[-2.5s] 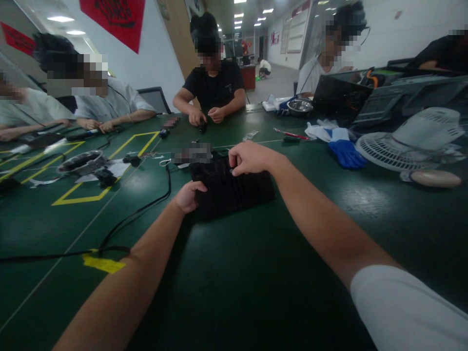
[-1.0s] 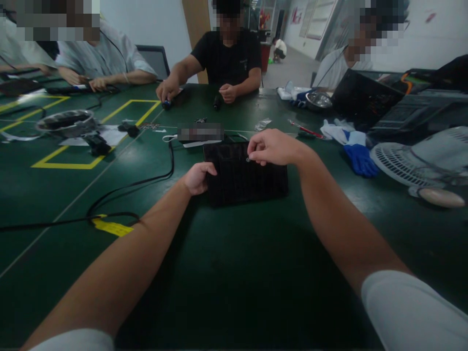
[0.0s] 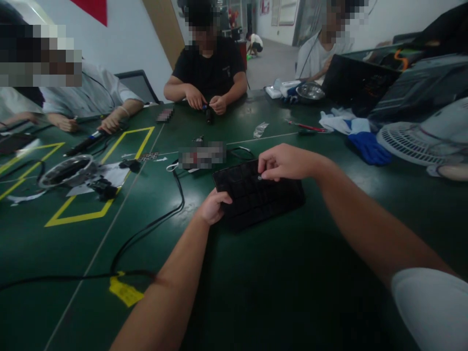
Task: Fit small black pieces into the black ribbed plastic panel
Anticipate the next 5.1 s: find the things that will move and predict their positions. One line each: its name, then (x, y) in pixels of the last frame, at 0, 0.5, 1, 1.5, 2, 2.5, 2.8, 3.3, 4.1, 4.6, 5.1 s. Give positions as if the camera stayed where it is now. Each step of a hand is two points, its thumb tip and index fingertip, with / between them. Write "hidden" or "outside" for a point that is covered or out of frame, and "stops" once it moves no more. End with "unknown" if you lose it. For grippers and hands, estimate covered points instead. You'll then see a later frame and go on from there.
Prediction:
left hand: (230, 203)/(239, 184) (230, 197)/(235, 185) (234, 191)/(228, 183) stops

